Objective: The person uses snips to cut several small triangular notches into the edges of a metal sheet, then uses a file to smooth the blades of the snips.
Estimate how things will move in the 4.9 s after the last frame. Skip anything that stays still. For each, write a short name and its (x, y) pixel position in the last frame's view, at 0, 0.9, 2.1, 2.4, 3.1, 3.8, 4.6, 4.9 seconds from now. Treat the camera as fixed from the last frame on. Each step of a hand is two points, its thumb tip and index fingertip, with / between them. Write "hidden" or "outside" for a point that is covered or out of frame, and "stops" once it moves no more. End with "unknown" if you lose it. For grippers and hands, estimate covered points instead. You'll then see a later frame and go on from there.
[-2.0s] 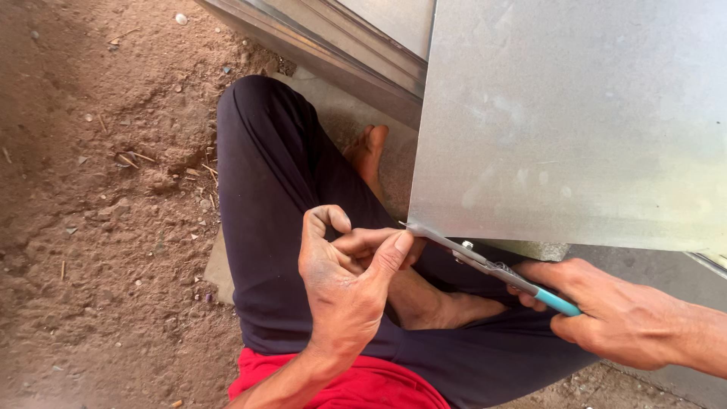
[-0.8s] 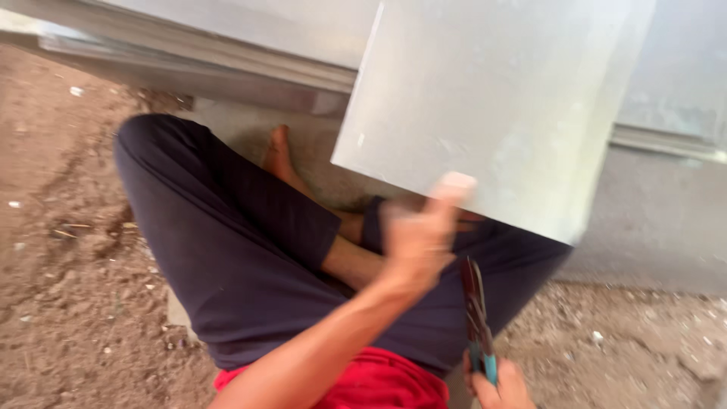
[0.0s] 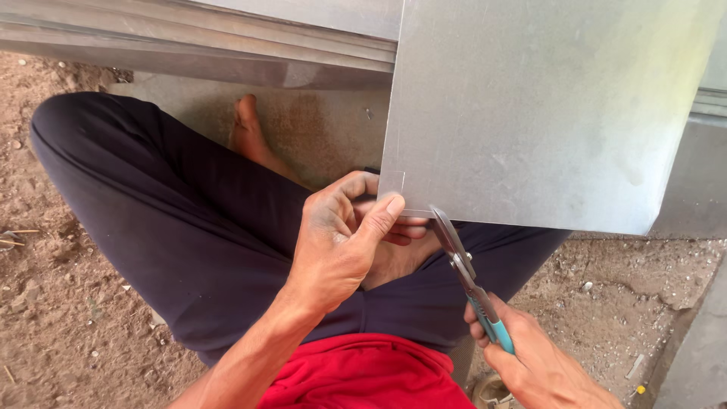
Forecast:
snips with teal handles: (470, 284) (508, 288) (449, 292) (428, 291) (418, 275) (419, 277) (494, 267) (505, 289)
galvanized metal sheet: (545, 108) (466, 67) (379, 73) (391, 61) (371, 64) (379, 69) (430, 39) (500, 69)
left hand: (398, 198)/(406, 196) (471, 156)/(463, 177) (487, 193)/(480, 189) (328, 223)/(310, 187) (338, 236)/(321, 171) (346, 248)/(352, 199) (509, 197)/(497, 180) (568, 221)/(563, 214)
right hand: (485, 340)/(474, 316) (491, 351)/(482, 317) (449, 357)/(439, 339) (448, 353)/(422, 319) (446, 355)/(411, 277) (443, 349)/(433, 326) (459, 333)/(442, 288) (477, 336)/(469, 281)

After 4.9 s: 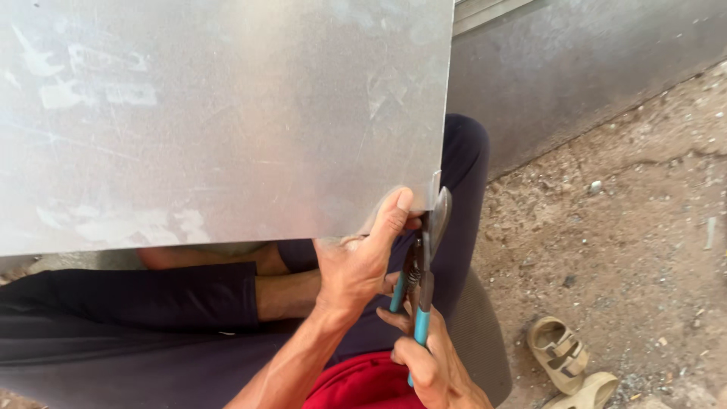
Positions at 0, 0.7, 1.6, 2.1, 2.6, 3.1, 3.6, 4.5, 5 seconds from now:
snips with teal handles: (423, 276) (415, 264) (410, 254) (384, 255) (265, 321) (268, 317) (319, 310) (382, 300) (385, 293)
galvanized metal sheet: (222, 119) (220, 123) (87, 106) (3, 140) outside outside (41, 223) (153, 201) (147, 204)
left hand: (403, 200)/(404, 190) (397, 206)/(394, 200) (315, 232)/(311, 206) outside (53, 376)/(82, 342) (56, 368)/(81, 340) (61, 341)/(126, 362) (310, 255)/(315, 244) (317, 267)/(325, 256)
right hand: (406, 346)/(389, 285) (398, 325)/(386, 309) (416, 311)/(414, 304) (392, 318)/(380, 312) (299, 399)/(278, 352) (303, 378)/(290, 361) (344, 364)/(326, 347) (388, 381)/(366, 344) (378, 356)/(367, 339)

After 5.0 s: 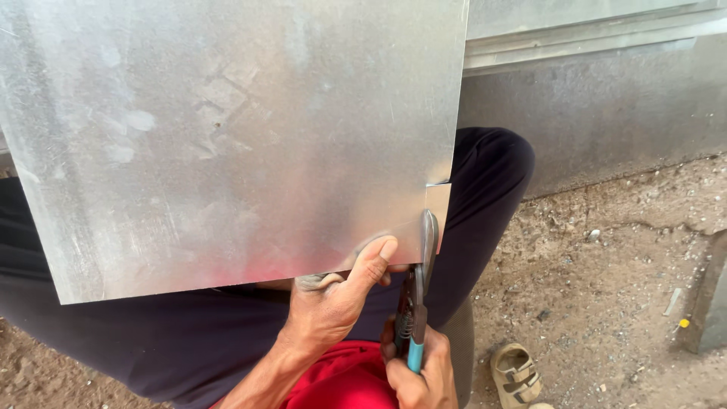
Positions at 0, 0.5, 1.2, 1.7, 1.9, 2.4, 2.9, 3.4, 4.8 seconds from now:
snips with teal handles: (418, 293) (418, 283) (411, 273) (341, 254) (317, 249) (285, 254) (347, 278) (315, 283) (438, 264)
galvanized metal sheet: (233, 136) (226, 152) (95, 66) (50, 73) (31, 76) (23, 83) (59, 79) (109, 91) (178, 49)
left hand: (385, 252)/(391, 243) (379, 265)/(384, 257) (248, 265)/(240, 251) (127, 290)/(103, 233) (121, 291)/(94, 227) (120, 293)/(94, 229) (153, 274)/(120, 217) (189, 271)/(148, 221) (213, 214)/(239, 208)
right hand: (398, 352)/(389, 333) (397, 352)/(398, 321) (419, 330)/(411, 320) (393, 312)/(371, 271) (349, 311)/(343, 241) (365, 313)/(312, 288) (385, 349)/(343, 280) (336, 368)/(316, 306) (413, 331)/(402, 309)

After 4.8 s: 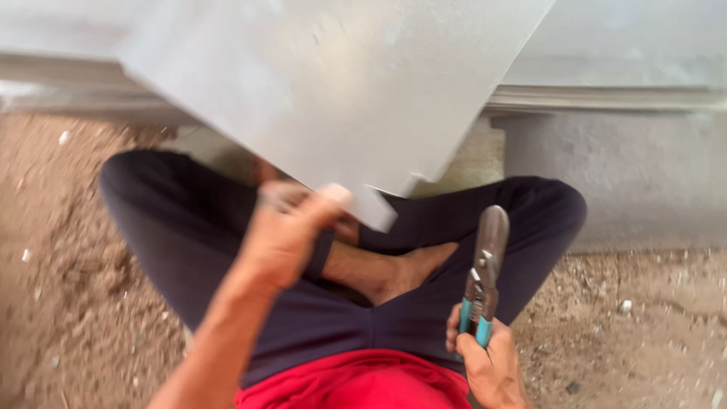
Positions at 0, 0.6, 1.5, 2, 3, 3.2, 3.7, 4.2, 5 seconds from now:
snips with teal handles: (484, 282) (471, 282) (463, 296) (382, 297) (401, 321) stops
galvanized metal sheet: (346, 74) (442, 96) (434, 111) (392, 110) (584, 26) (601, 130) (656, 332) (619, 339) (533, 302)
left hand: (337, 194)/(349, 196) (462, 215)/(469, 226) (425, 218)/(423, 225) (306, 234)/(302, 223) (419, 200)/(416, 210) (417, 168)/(420, 181) (555, 310)/(548, 303) (536, 315)/(528, 308) (577, 279)/(579, 228)
right hand: (457, 339)/(445, 320) (457, 341)/(444, 304) (440, 350)/(429, 330) (417, 372)/(397, 327) (533, 252)/(531, 237) (599, 335)/(596, 335) outside outside (531, 368)/(527, 362)

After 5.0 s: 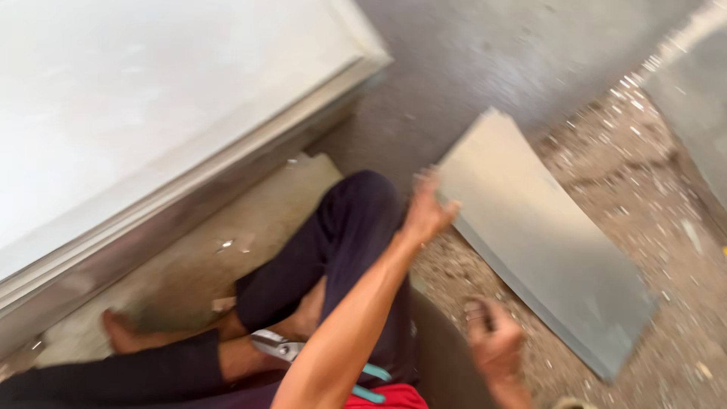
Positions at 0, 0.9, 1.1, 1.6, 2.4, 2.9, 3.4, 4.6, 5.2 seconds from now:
snips with teal handles: (293, 353) (260, 353) (256, 344) (184, 349) (251, 318) (355, 329) (272, 365) (341, 299) (347, 298)
galvanized metal sheet: (148, 91) (86, 160) (90, 152) (81, 183) (97, 166) (214, 166) (265, 163) (190, 211) (216, 212)
left hand: (462, 201)/(436, 157) outside outside outside outside (189, 278)/(219, 266) (150, 343)/(167, 332) (271, 245)/(284, 237) (290, 250)/(301, 241)
right hand: (472, 306)/(472, 301) outside/(280, 396) (282, 397)/(277, 391) (217, 365)/(212, 335) (293, 330)/(288, 320) (374, 358)/(374, 350) outside/(280, 406) (339, 366)/(332, 335) (343, 357)/(343, 353)

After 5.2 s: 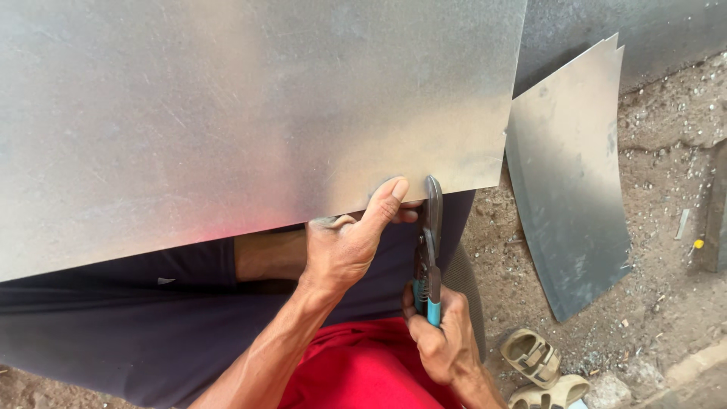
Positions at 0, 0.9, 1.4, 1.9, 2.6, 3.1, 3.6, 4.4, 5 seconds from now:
snips with teal handles: (429, 257) (316, 300) (314, 301) (320, 298) (384, 283) (417, 277) (406, 255) (383, 265) (380, 256)
galvanized metal sheet: (256, 114) (4, 168) (41, 162) (86, 152) (40, 159) (149, 89) (201, 97) (119, 124) (118, 125)
left hand: (397, 192)/(404, 184) (116, 341)/(132, 333) (135, 340)/(149, 336) (186, 338)/(190, 334) (125, 329)/(119, 309) (363, 194)/(361, 180) (392, 196)/(390, 183) (343, 209)/(328, 198) (353, 218)/(350, 202)
right hand: (416, 318)/(410, 312) (363, 358)/(317, 299) (344, 350)/(337, 333) (367, 356)/(342, 296) (401, 331)/(399, 323) (395, 348)/(373, 286) (387, 327)/(372, 296) (381, 351)/(361, 285) (372, 321)/(374, 313)

